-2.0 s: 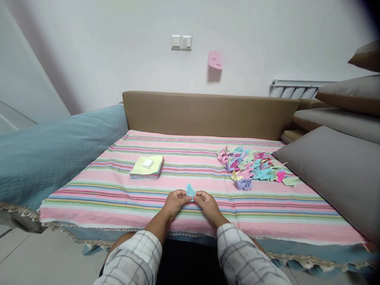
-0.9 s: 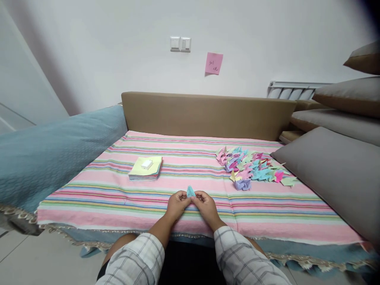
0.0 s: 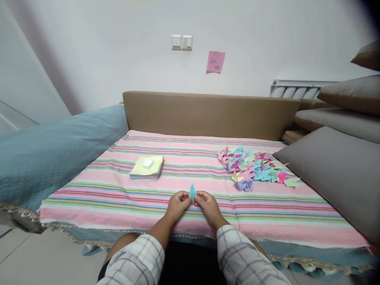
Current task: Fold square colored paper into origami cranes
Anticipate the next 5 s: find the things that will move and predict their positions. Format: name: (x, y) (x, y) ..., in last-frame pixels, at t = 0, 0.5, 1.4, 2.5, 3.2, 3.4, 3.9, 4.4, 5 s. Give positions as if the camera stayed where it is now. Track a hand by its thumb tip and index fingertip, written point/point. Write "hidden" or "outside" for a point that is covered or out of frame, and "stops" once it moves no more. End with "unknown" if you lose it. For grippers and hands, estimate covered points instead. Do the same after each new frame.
right hand: (194, 196)/(194, 195) (195, 196)/(195, 195) (192, 201)/(194, 199) (189, 204)/(191, 201) (194, 200)/(194, 197) (194, 200)/(194, 198) (195, 200)/(196, 202) (188, 202)/(190, 202) (188, 200)/(193, 205)

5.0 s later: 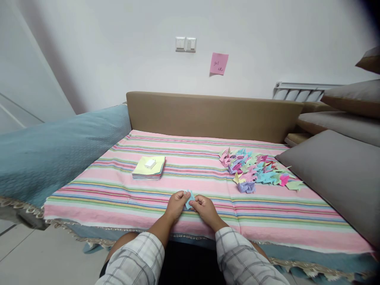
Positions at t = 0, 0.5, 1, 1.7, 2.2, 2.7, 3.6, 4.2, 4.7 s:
light blue paper crane: (190, 199) (192, 195) (193, 198) (193, 202) (196, 204) (196, 207) (192, 203) (190, 201) (193, 198)
left hand: (192, 194)/(188, 200) (194, 203)/(192, 195) (194, 194)/(195, 197) (195, 198)/(194, 202) (200, 201)/(197, 207) (200, 205)/(197, 210) (196, 201)/(196, 202) (195, 199)/(193, 199) (195, 200)/(192, 196)
right hand: (190, 201)/(194, 206) (193, 197)/(196, 204) (201, 195)/(198, 198) (197, 200)/(196, 189) (201, 204)/(199, 198) (201, 205)/(199, 202) (200, 203)/(196, 201) (192, 205)/(192, 203) (193, 203)/(195, 207)

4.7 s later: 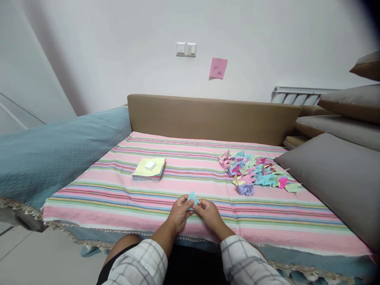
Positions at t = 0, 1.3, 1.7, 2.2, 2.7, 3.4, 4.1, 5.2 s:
left hand: (194, 201)/(192, 198) (196, 198)/(195, 200) (193, 196)/(188, 206) (191, 195)/(188, 203) (191, 192)/(187, 198) (187, 190)/(191, 199) (183, 189)/(190, 198) (184, 191)/(187, 195)
right hand: (193, 205)/(195, 209) (200, 198)/(201, 204) (196, 195)/(198, 200) (196, 192)/(196, 200) (192, 192)/(193, 202) (192, 193)/(192, 201) (192, 192)/(191, 199) unknown

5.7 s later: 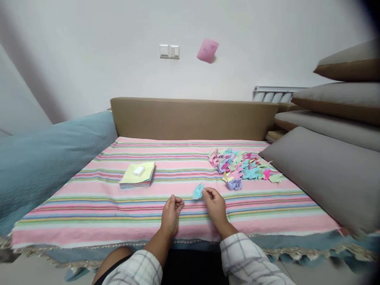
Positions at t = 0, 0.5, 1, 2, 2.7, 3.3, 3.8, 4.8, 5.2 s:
light blue paper crane: (198, 192) (251, 176) (245, 186) stops
pale yellow paper sheet: (138, 173) (138, 173) (138, 173) (138, 173) (142, 172) (139, 169) (150, 172) (186, 204) (188, 203)
left hand: (174, 195)/(179, 201) (178, 194)/(181, 200) (180, 195)/(181, 200) (170, 189)/(170, 192) (145, 181)/(144, 178) (145, 175)/(145, 175) (143, 165)/(143, 168) (186, 221)/(192, 212) (175, 213)/(172, 212)
right hand: (205, 190)/(205, 189) (257, 177)/(255, 178) (250, 180)/(248, 182) (199, 194)/(197, 192) (193, 199)/(191, 201) (193, 199)/(191, 200) (192, 199)/(191, 201) (201, 207)/(194, 205) (205, 204)/(204, 202)

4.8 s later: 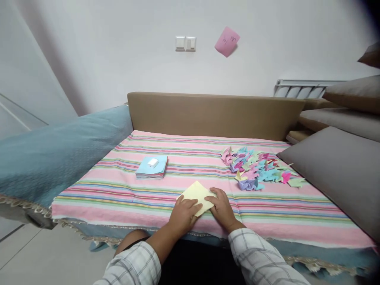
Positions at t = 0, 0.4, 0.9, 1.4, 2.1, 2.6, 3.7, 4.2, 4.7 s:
left hand: (196, 215)/(203, 206) (185, 205)/(183, 204) (185, 198)/(180, 204) (202, 215)/(207, 202) (203, 217)/(206, 202) (197, 215)/(198, 202) outside unknown
right hand: (211, 203)/(205, 200) (215, 200)/(214, 198) (214, 196)/(218, 200) (214, 197)/(218, 200) (210, 206)/(205, 200) (219, 205)/(215, 201) (210, 194)/(216, 196) stops

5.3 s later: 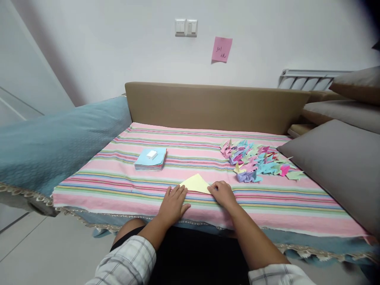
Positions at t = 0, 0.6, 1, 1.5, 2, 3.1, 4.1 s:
pale yellow paper sheet: (196, 184) (197, 186) (196, 186) (194, 193) (190, 187) (192, 189) (193, 189)
left hand: (189, 204)/(189, 189) (194, 194)/(193, 186) (196, 198)/(194, 189) (189, 198)/(191, 198) (188, 191)/(185, 196) (188, 193)/(190, 184) (188, 196)/(188, 184)
right hand: (210, 187)/(212, 190) (207, 192)/(206, 187) (207, 202)/(203, 197) (202, 199)/(200, 194) (199, 188)/(203, 192) (200, 189)/(203, 193) (203, 196)/(202, 194)

